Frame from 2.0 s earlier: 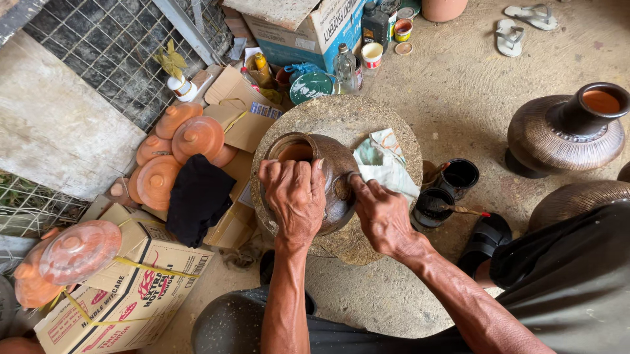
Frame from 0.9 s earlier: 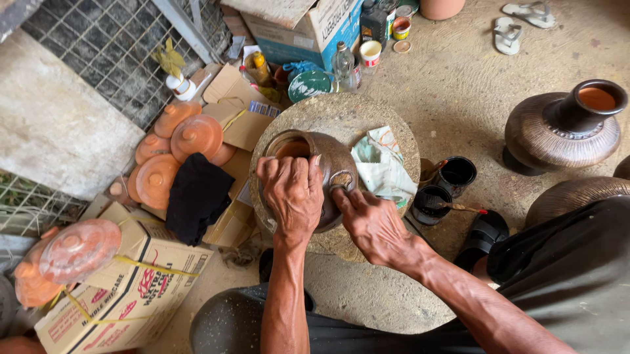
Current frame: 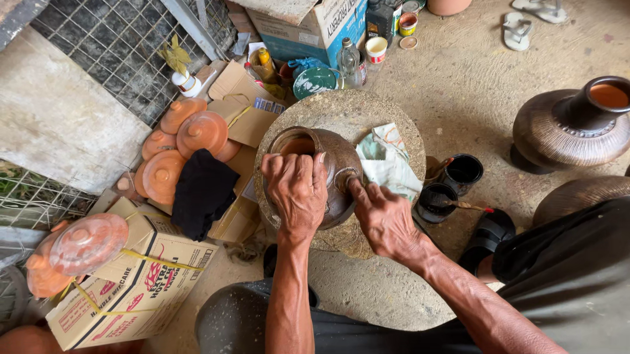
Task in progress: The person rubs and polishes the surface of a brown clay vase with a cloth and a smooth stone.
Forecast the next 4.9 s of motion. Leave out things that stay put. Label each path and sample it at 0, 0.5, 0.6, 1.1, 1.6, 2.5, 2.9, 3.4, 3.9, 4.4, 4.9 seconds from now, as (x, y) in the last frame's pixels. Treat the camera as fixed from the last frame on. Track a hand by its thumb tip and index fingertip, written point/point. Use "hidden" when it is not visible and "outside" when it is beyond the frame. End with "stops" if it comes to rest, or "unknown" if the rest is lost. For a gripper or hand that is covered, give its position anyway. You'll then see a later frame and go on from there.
brown clay vase with raised motifs: (326, 173) (327, 171) (327, 171) (331, 173) (321, 166) (283, 159) (283, 161) (279, 164) (279, 166) stops
small dark polishing stone: (350, 181) (353, 187) (353, 176) (404, 167) (400, 177) (303, 165) (307, 181) (302, 170) (317, 167) stops
left hand: (323, 153)/(312, 169) (322, 151)/(313, 168) (323, 152)/(314, 168) (327, 154)/(315, 167) (305, 132)/(293, 140) (240, 119)/(235, 139) (240, 119)/(232, 136) (239, 122)/(234, 143) (239, 123)/(231, 145) (238, 124)/(229, 149) (240, 128)/(232, 151)
right hand: (365, 207)/(355, 180) (367, 206)/(357, 179) (368, 205)/(357, 177) (410, 177)/(401, 170) (405, 190)/(398, 186) (314, 197)/(308, 165) (318, 201)/(308, 174) (318, 198)/(307, 169) (326, 181)/(313, 160) (328, 188)/(317, 165) (321, 185)/(310, 165)

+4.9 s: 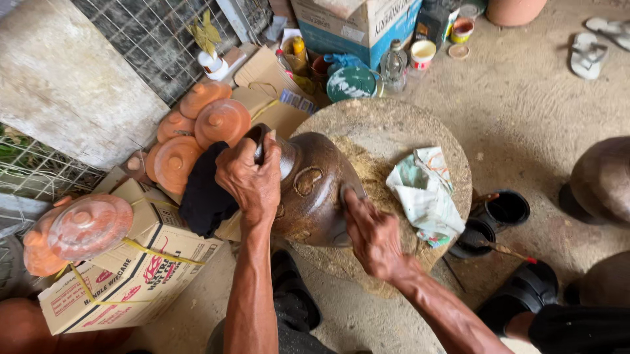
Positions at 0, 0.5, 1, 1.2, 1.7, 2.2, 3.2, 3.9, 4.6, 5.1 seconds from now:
brown clay vase with raised motifs: (309, 189) (312, 186) (310, 187) (310, 185) (309, 188) (311, 189) (316, 196) (320, 213) (316, 232) (308, 235)
small dark polishing stone: (348, 191) (346, 199) (361, 206) (359, 196) (354, 193) (379, 206) (368, 215) (370, 219) (367, 226) (355, 233)
left hand: (271, 134)/(259, 160) (271, 131)/(259, 155) (265, 133)/(253, 155) (265, 133)/(254, 154) (266, 138)/(255, 162) (266, 138)/(256, 164) (277, 151)/(266, 177) (283, 188)/(274, 221) (264, 223)/(263, 256) (253, 235)/(256, 268)
right hand: (353, 208)/(345, 186) (353, 220)/(347, 200) (366, 224)/(359, 204) (364, 216)/(360, 196) (361, 215)/(355, 196) (388, 216)/(377, 207) (370, 232)/(367, 212) (371, 236)/(371, 214) (378, 238)/(365, 223) (362, 256)/(354, 230)

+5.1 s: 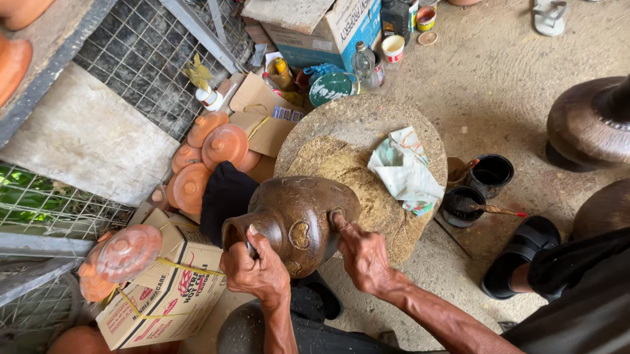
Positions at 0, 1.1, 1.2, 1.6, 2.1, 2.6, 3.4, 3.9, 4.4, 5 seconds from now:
brown clay vase with raised motifs: (295, 222) (285, 227) (285, 227) (286, 226) (286, 225) (286, 226) (289, 223) (301, 223) stops
small dark polishing stone: (336, 216) (327, 214) (320, 218) (325, 229) (319, 229) (332, 229) (392, 199) (388, 209) (358, 215) (358, 211)
left hand: (250, 228)/(257, 255) (246, 227)/(252, 252) (247, 227)/(253, 253) (245, 228)/(252, 256) (243, 229)/(250, 254) (242, 228)/(249, 253) (239, 228)/(248, 256) (247, 221)/(244, 243) (246, 224)/(256, 248) (243, 226)/(250, 252)
right hand: (345, 234)/(334, 213) (339, 230)/(324, 206) (334, 238)/(322, 214) (338, 245)/(325, 225) (329, 252)/(320, 227) (341, 245)/(329, 222) (398, 208)/(390, 200) (395, 217)/(388, 208) (361, 227)/(359, 213) (362, 224)/(351, 210)

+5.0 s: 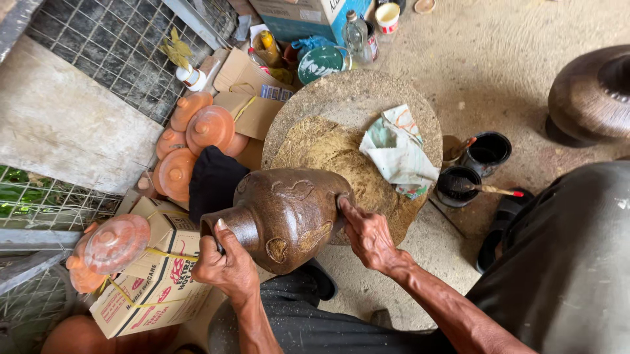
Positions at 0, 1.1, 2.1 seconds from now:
brown clay vase with raised motifs: (285, 216) (278, 220) (274, 221)

